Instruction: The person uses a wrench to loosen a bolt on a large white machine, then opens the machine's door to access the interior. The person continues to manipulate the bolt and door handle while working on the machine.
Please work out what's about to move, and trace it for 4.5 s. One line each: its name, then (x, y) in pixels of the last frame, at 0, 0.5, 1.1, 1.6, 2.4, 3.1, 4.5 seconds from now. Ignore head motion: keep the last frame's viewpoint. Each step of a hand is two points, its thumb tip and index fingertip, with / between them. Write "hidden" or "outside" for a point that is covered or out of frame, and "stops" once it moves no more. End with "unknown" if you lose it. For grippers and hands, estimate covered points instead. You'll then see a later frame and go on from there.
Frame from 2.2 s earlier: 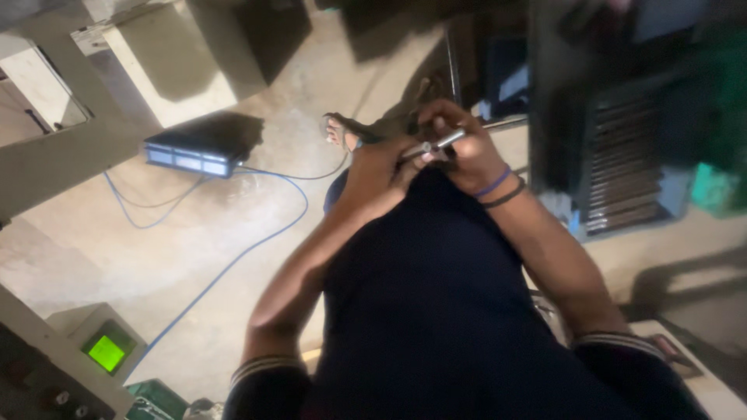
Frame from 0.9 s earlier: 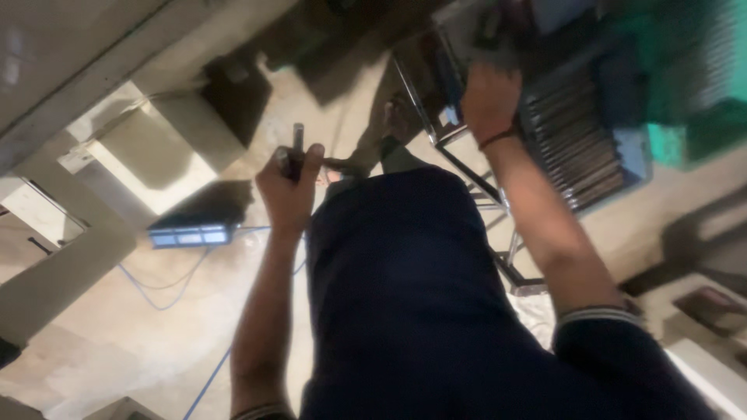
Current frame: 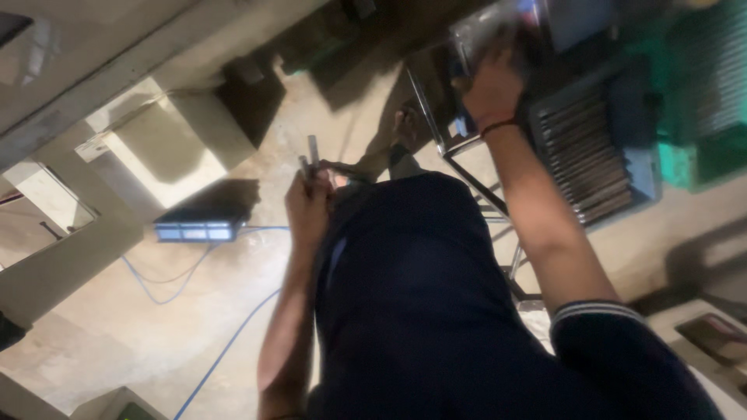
steel rod with polished end: (314, 157) (349, 158) (367, 154) (396, 184) (392, 205) (400, 200) (398, 147)
steel rod with polished end: (306, 171) (329, 176) (345, 170) (372, 200) (363, 231) (367, 220) (368, 172)
small shiny metal gauge block: hidden (454, 77) (385, 165) (382, 172) (377, 193) (384, 194) hidden
left hand: (323, 171)/(327, 170) (348, 175)/(348, 173) (372, 176)/(366, 168) (388, 205)/(382, 188) (368, 226)/(364, 217) (379, 219)/(372, 217) (369, 186)/(364, 165)
right hand: (458, 83)/(499, 42) (466, 68)/(464, 62) (404, 176)/(395, 164) (395, 184)/(366, 157) (377, 184)/(365, 183) (384, 182)/(376, 187) (377, 157)/(369, 135)

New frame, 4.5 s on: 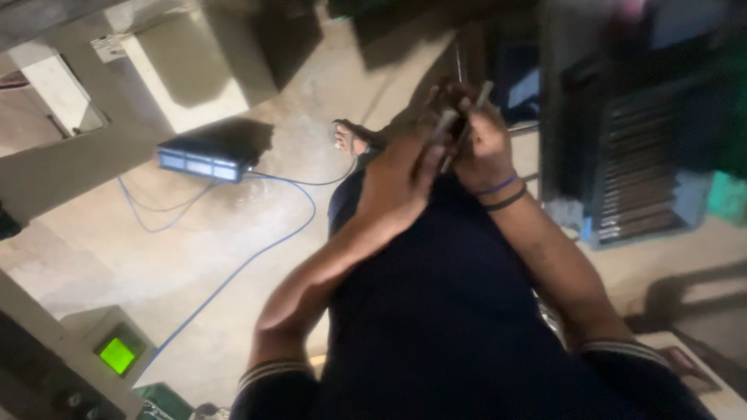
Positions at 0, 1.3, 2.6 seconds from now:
steel rod with polished end: (440, 131) (420, 168) (484, 85)
left hand: (439, 147)/(437, 123) (443, 152)/(420, 153) (473, 128)/(478, 116)
right hand: (451, 117)/(442, 92) (465, 113)/(463, 109) (483, 127)/(517, 103)

